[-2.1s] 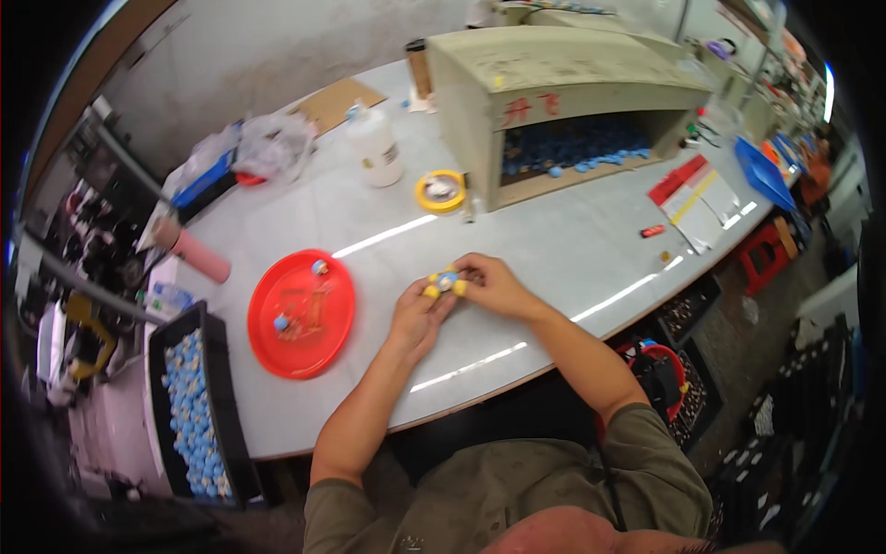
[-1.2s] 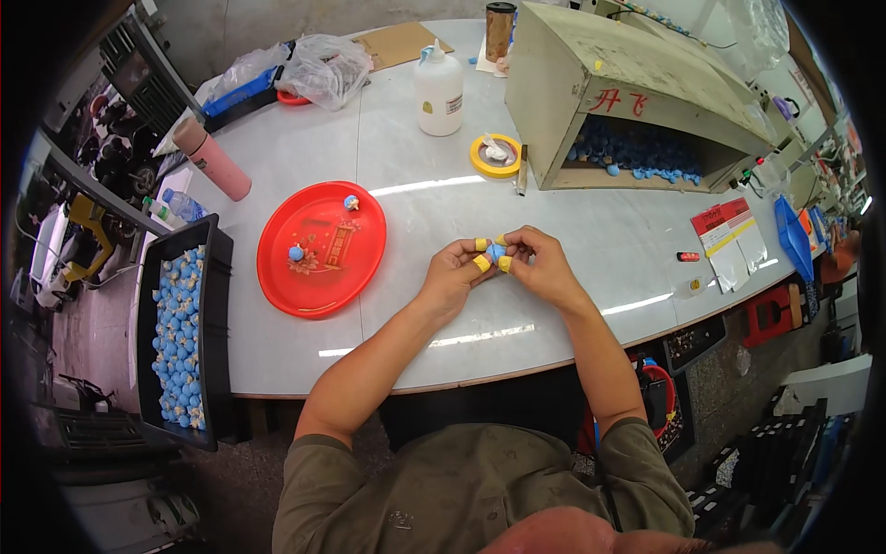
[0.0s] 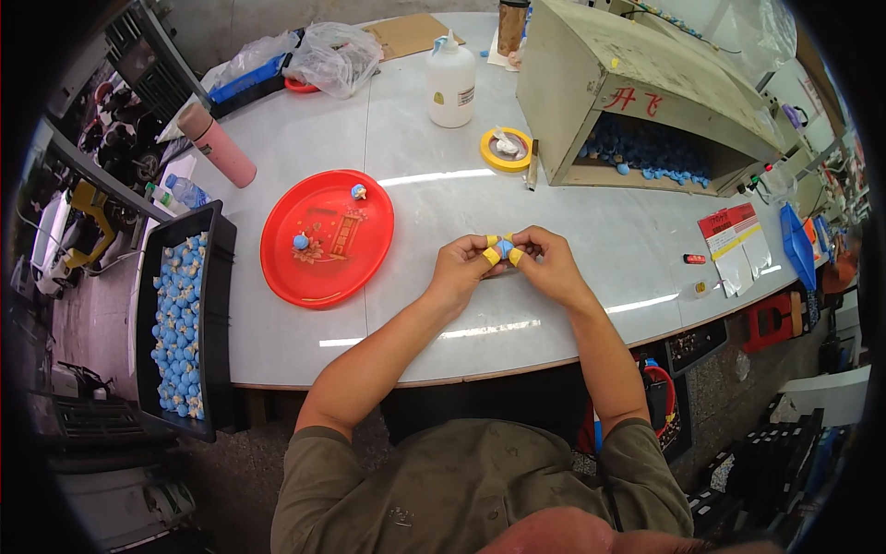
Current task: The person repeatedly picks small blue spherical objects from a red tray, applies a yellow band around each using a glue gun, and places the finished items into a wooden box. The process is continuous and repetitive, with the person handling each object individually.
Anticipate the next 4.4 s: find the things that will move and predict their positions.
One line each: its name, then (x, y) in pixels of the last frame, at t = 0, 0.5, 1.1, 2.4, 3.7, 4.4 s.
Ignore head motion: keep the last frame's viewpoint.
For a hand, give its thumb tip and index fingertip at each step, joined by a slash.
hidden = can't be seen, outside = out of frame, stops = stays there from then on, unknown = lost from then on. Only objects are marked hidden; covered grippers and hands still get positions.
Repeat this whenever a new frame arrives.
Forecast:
small blue toy figure: (504, 248) (502, 249) (485, 242) (490, 249) (497, 239) (495, 253)
right hand: (514, 253)/(511, 244) (511, 253)/(507, 247) (495, 248)/(500, 242) (501, 246)/(503, 252) (508, 242)/(504, 235) (504, 257)/(498, 252)

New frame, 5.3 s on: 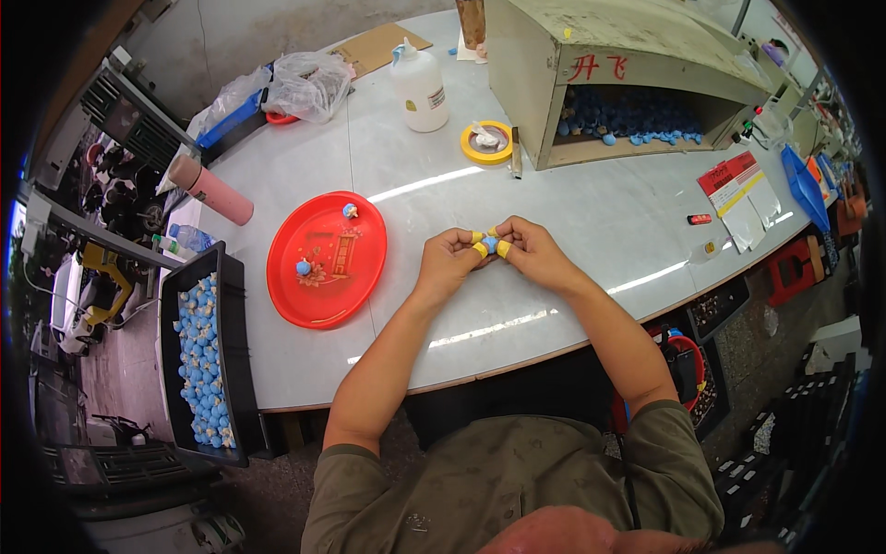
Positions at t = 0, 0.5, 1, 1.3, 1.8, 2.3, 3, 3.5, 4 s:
small blue toy figure: (490, 244) (491, 250) (491, 247) (490, 246) (489, 246) (489, 247) (487, 243) (484, 244) (343, 217)
left hand: (484, 246)/(484, 239) (484, 253)/(485, 248) (484, 250)/(486, 245) (481, 246)/(484, 242) (483, 250)/(486, 245) (483, 252)/(485, 245) (477, 240)/(480, 229) (478, 235)/(482, 230) (340, 221)/(355, 204)
right hand: (500, 248)/(492, 238) (502, 255)/(495, 247) (502, 254)/(494, 246) (501, 248)/(494, 244) (501, 252)/(494, 244) (504, 253)/(495, 246) (497, 243)/(489, 240) (497, 242)/(489, 242) (502, 229)/(497, 218)

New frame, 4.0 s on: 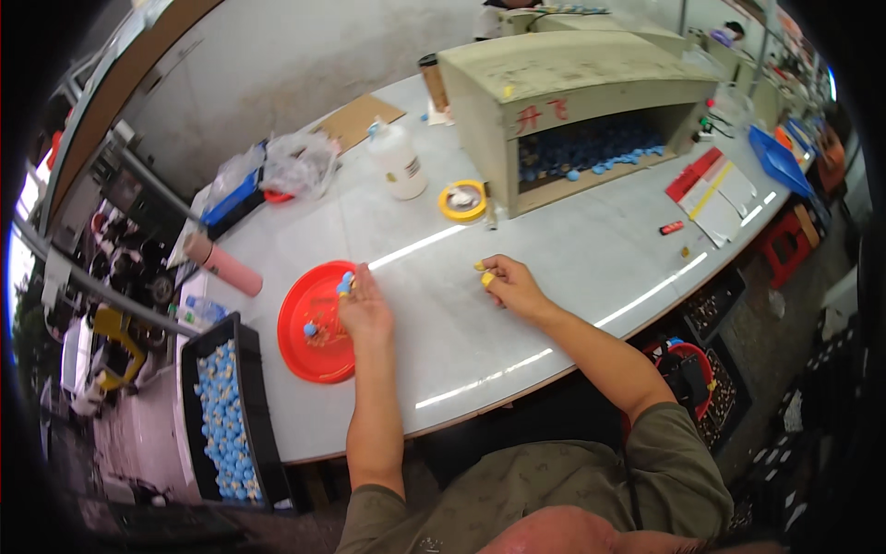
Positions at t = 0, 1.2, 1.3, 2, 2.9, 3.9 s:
small blue toy figure: (345, 284) (325, 278) stops
small blue toy figure: hidden (474, 299) (474, 299) (481, 302) (498, 320) (494, 318)
small translucent glue bottle: (681, 255) (681, 255) (681, 255) (691, 254) (531, 322) (525, 329)
left hand: (342, 287)/(355, 271) (465, 285)/(477, 291) (467, 286)/(478, 292) (483, 304)/(485, 295) (497, 325)/(500, 311) (497, 318)/(496, 310)
right hand: (486, 278)/(481, 269) (483, 303)/(478, 284) (480, 307)/(476, 288) (685, 251)/(703, 245) (523, 325)/(527, 310) (516, 332)/(519, 318)

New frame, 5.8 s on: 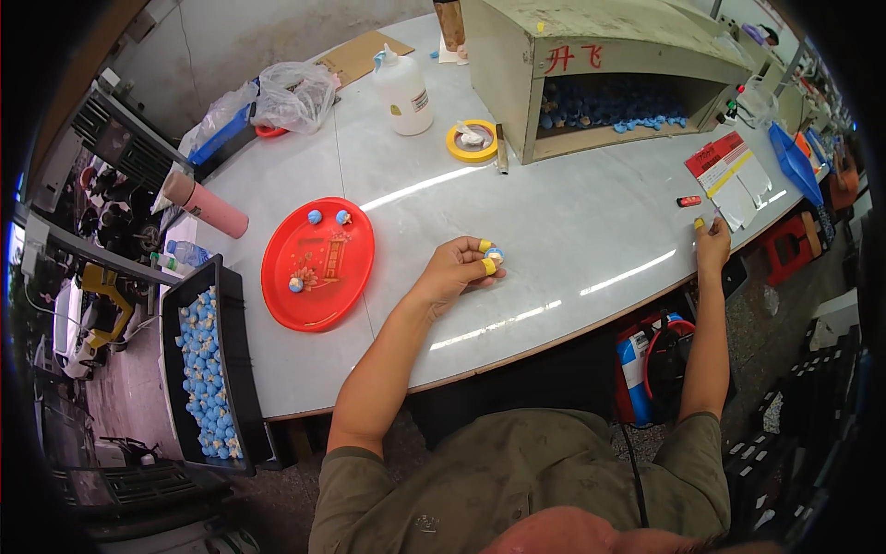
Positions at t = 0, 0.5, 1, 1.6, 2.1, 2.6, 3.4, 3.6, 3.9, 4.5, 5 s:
small blue toy figure: (494, 256) (489, 258) (485, 251) (479, 237) (483, 236) stops
left hand: (496, 261)/(494, 250) (490, 265)/(490, 250) (489, 254)/(487, 243) (482, 239)/(476, 232) (473, 237)/(478, 229) (476, 238)/(481, 231) stops
right hand: (696, 222)/(709, 221) (646, 169)/(644, 158) (615, 129)/(613, 118) (503, 245)/(490, 229) (499, 238)/(491, 215) (498, 237)/(491, 213) (502, 243)/(486, 217) (506, 242)/(489, 218) (507, 241)/(489, 219) (494, 239)/(488, 217) (497, 238)/(491, 213)

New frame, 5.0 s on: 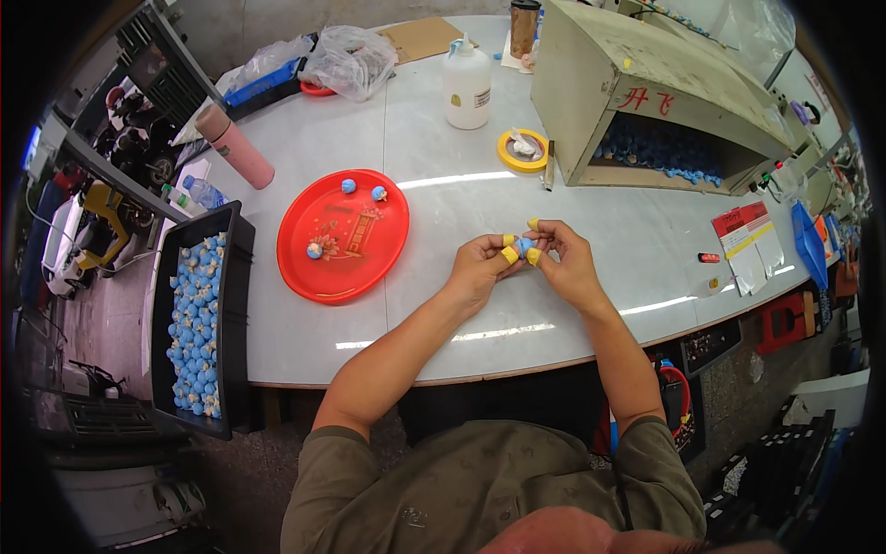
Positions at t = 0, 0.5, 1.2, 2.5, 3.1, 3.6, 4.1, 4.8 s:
left hand: (517, 248)/(517, 243) (518, 247)/(518, 244) (516, 248)/(518, 245) (525, 237)/(525, 245) (526, 238)/(526, 249) (520, 242)/(522, 245) (506, 233)/(507, 229) (510, 252)/(512, 244)
right hand: (532, 250)/(532, 225) (530, 252)/(530, 229) (527, 249)/(530, 244) (536, 235)/(538, 253) (537, 239)/(538, 254) (531, 241)/(530, 253) (523, 240)/(520, 235) (522, 255)/(520, 249)

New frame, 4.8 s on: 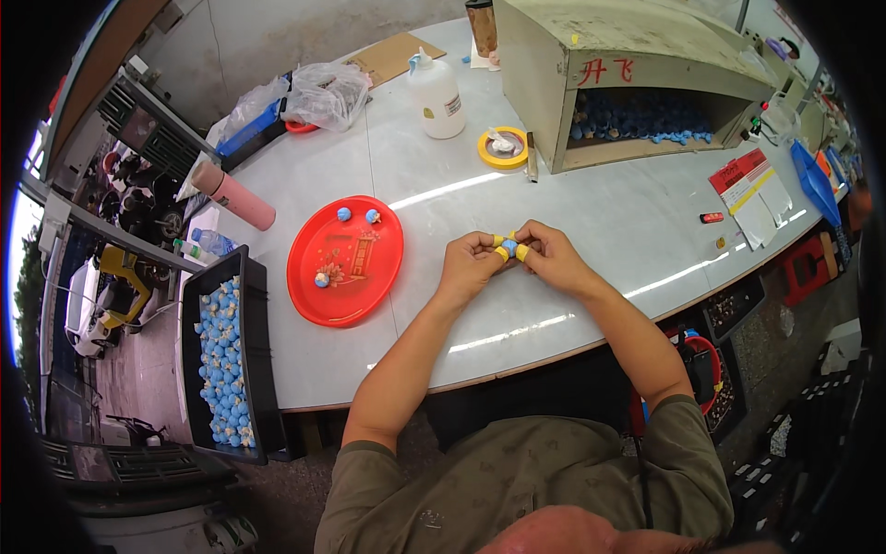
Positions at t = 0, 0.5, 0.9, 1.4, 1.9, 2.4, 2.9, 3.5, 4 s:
small blue toy figure: (509, 248) (509, 242) (504, 237) (322, 247) (304, 255) stops
small translucent glue bottle: (716, 247) (716, 247) (716, 247) (716, 247) (716, 247) (716, 247) (716, 247) (681, 228) (571, 275)
small blue toy figure: hidden hidden hidden hidden hidden (543, 214) (500, 243) (520, 263) (525, 271)
left hand: (506, 250)/(507, 242) (500, 238)/(505, 243) (499, 238)/(501, 237) (424, 220)/(439, 211) (478, 236)/(477, 225) (503, 242)/(505, 230) (495, 241)/(505, 240) (518, 265)/(522, 254) (521, 270)/(528, 263)
right hand: (518, 251)/(515, 246) (519, 243)/(513, 240) (519, 242)/(512, 234) (548, 209)/(545, 201) (594, 147)/(594, 145) (543, 220)/(544, 214) (633, 232)/(643, 221) (670, 226)/(677, 220) (559, 280)/(567, 262)

